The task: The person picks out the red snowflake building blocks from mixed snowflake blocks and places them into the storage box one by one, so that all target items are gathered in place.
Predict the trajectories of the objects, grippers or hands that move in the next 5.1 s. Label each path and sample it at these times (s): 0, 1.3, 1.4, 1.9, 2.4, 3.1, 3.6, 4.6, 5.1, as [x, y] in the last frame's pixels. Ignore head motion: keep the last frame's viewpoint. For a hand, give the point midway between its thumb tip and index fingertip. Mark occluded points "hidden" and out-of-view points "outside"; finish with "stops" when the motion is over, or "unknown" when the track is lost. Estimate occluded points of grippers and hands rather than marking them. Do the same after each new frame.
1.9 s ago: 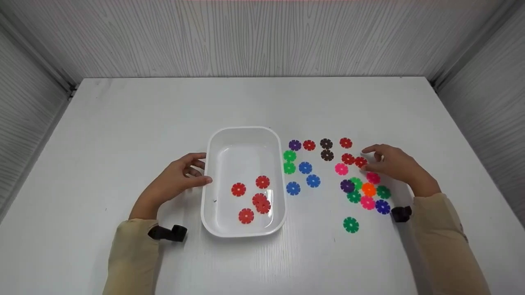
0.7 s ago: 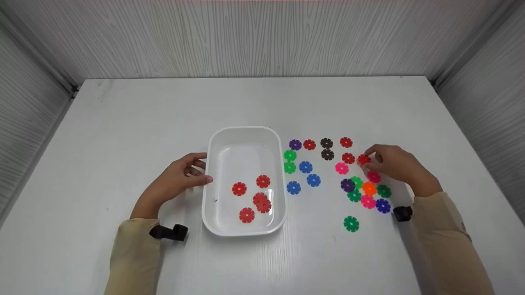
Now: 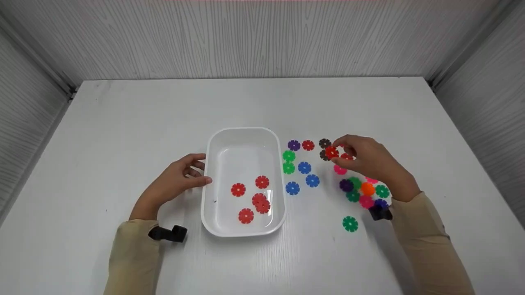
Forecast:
red snowflake block: [331, 152] [237, 184] [232, 187] [221, 192] [223, 196] [226, 205] stops
right hand: [330, 153] [237, 182] [231, 185] [221, 189] [222, 193] [243, 164] [290, 133] [336, 136] [341, 139]

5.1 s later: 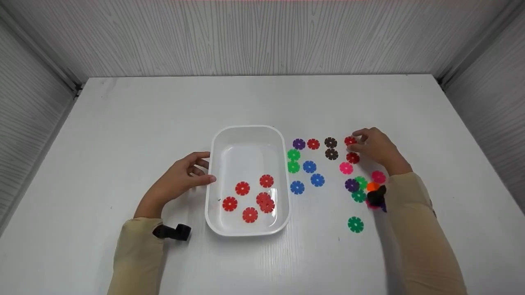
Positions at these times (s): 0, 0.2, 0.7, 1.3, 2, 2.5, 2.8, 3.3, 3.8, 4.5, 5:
red snowflake block: [350, 141] [350, 141] [349, 142] [338, 130] [292, 136] [272, 147] [271, 148] [266, 154] stops
right hand: [346, 138] [347, 139] [347, 141] [336, 130] [290, 135] [270, 145] [269, 146] [285, 138] [322, 131] [352, 149] [350, 155]

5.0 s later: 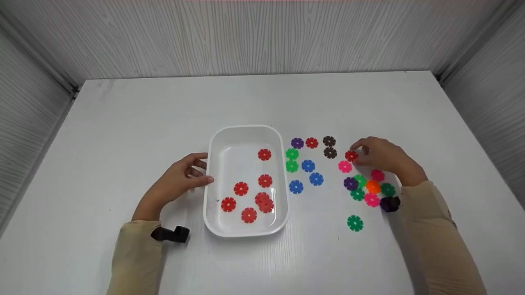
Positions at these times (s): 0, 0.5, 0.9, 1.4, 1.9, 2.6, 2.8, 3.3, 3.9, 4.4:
red snowflake block: [351, 156] [351, 155] [352, 155] [346, 139] [327, 137] [274, 159] [261, 166] [249, 186] [248, 198] [248, 198]
right hand: [348, 154] [349, 156] [349, 156] [344, 139] [326, 139] [273, 157] [261, 165] [249, 182] [246, 176] [280, 131]

